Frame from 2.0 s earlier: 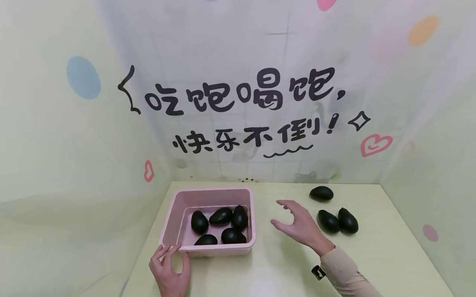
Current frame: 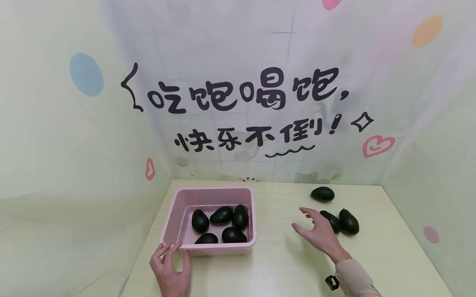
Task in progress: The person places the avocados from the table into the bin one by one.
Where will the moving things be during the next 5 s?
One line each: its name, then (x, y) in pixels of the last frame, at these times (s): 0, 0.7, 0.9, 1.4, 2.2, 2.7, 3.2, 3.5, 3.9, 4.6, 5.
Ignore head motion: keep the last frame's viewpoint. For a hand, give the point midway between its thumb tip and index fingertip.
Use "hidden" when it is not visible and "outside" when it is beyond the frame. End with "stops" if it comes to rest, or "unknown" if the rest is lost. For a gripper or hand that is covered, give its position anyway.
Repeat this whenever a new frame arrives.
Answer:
right hand: (289, 215) (300, 215) (301, 216) (308, 217) (319, 219) (320, 219) (318, 221) (318, 222) (319, 221) (318, 217) (317, 216)

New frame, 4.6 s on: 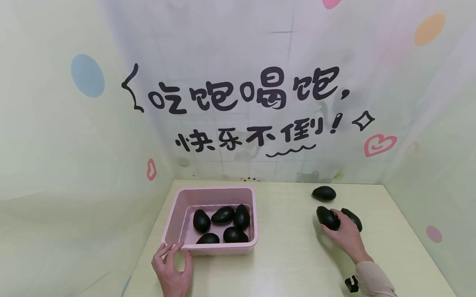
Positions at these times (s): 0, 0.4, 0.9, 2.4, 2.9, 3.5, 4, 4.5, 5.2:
dark green avocado: (328, 218) (327, 217) (325, 216) (312, 212) (307, 211) (299, 212) (295, 211) (288, 210) (276, 210)
right hand: (320, 217) (319, 215) (316, 215) (304, 210) (299, 210) (291, 211) (287, 211) (281, 210) (269, 209)

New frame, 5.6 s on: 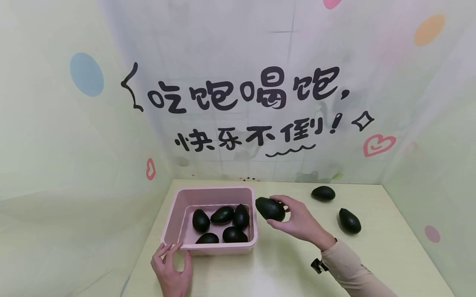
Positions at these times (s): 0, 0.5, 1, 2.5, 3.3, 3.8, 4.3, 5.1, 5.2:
dark green avocado: (270, 210) (265, 208) (257, 208) (236, 211) (221, 229) stops
right hand: (262, 209) (258, 208) (250, 208) (228, 206) (239, 204) (247, 204) (258, 204) (272, 205) (274, 205)

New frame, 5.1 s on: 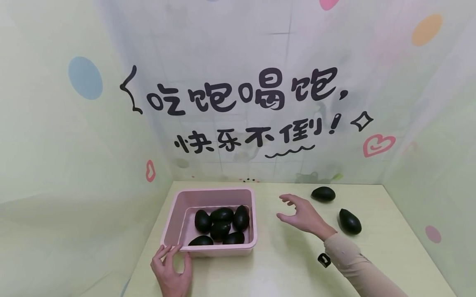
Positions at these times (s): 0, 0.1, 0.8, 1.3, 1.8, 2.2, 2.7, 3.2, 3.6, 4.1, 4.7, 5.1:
right hand: (271, 206) (274, 206) (283, 205) (288, 205) (297, 203) (304, 204) (316, 206) (329, 210) (337, 212) (338, 218) (337, 218) (333, 216)

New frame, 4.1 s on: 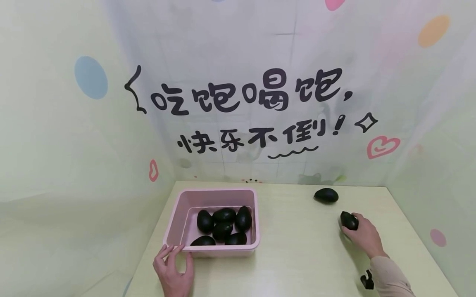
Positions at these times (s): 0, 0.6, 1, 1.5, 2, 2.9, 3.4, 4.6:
dark green avocado: (350, 221) (350, 221) (347, 219) (345, 217) (341, 216) (334, 214) (329, 213) (309, 211)
right hand: (341, 219) (340, 220) (336, 218) (333, 215) (330, 213) (323, 212) (318, 210) (298, 209)

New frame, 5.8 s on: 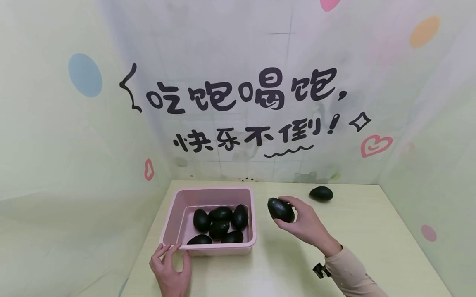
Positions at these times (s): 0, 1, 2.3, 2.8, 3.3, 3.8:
dark green avocado: (281, 210) (255, 210) (206, 238) stops
right hand: (270, 209) (243, 209) (242, 210) (250, 208) (252, 207) (258, 206)

